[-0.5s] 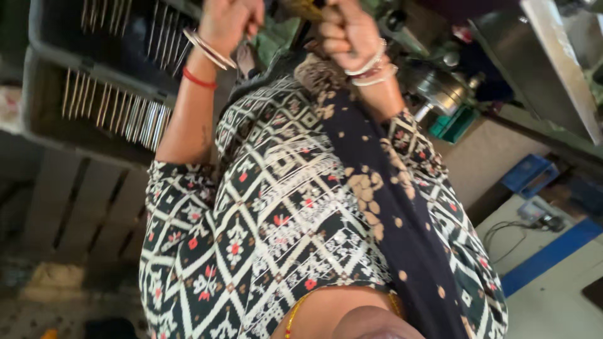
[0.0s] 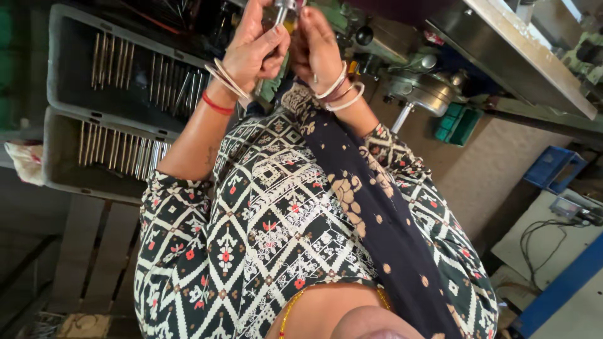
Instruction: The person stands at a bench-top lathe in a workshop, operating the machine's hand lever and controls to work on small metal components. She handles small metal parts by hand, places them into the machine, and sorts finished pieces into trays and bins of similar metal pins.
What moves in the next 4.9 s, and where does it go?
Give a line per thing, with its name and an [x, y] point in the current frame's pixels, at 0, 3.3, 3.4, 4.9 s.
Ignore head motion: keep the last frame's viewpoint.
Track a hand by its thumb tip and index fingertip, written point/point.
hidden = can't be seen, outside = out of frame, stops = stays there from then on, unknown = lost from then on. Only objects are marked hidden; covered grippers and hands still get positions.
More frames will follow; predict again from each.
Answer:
right hand: [312, 0]/[300, 15] outside outside unknown

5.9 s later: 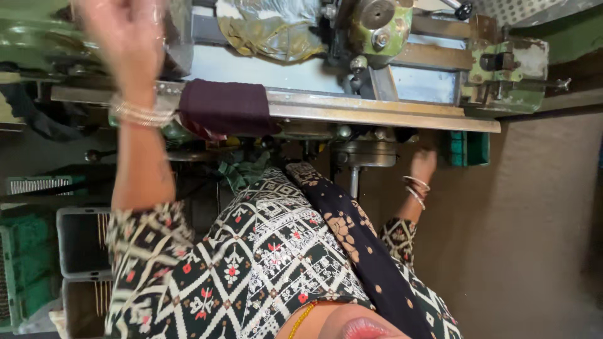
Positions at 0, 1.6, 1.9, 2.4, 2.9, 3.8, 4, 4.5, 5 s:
steel pin: hidden [187, 154] [148, 225] hidden hidden hidden hidden hidden hidden
steel pin: hidden hidden hidden hidden hidden [224, 148] [227, 150] [226, 135] [222, 147]
round steel clamp collar: hidden [173, 156] [212, 129] [252, 120] [211, 121] [216, 119] [221, 122] [226, 135] [216, 156]
small hex key: hidden hidden [221, 133] [260, 126] [219, 130] [227, 118] [232, 123] hidden hidden
left hand: outside [188, 148]/[182, 147] [151, 207]/[143, 205] unknown
right hand: [411, 142]/[417, 138] [151, 144]/[155, 143] [213, 122]/[215, 126] [259, 118]/[261, 121] [215, 122]/[216, 126] [231, 112]/[229, 112] [238, 120]/[235, 115] [241, 125]/[250, 151] [268, 136]/[268, 141]

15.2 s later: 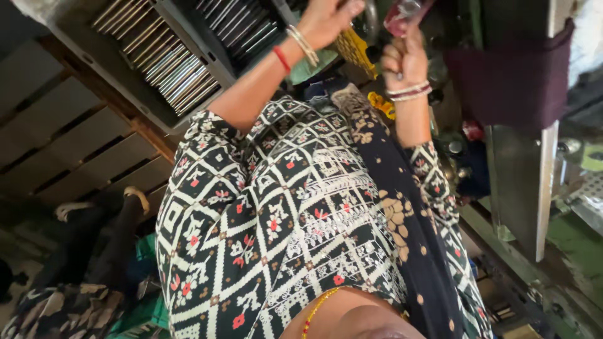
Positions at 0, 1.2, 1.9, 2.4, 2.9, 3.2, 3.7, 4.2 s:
steel pin: hidden outside outside [468, 40] outside outside outside outside
round steel clamp collar: [407, 9] outside outside [468, 39] outside outside outside outside
small hex key: [403, 38] hidden [414, 67] [540, 163] outside hidden hidden hidden
right hand: outside/[404, 8] outside [408, 61]/[402, 62] [532, 161]/[530, 158] outside outside outside outside

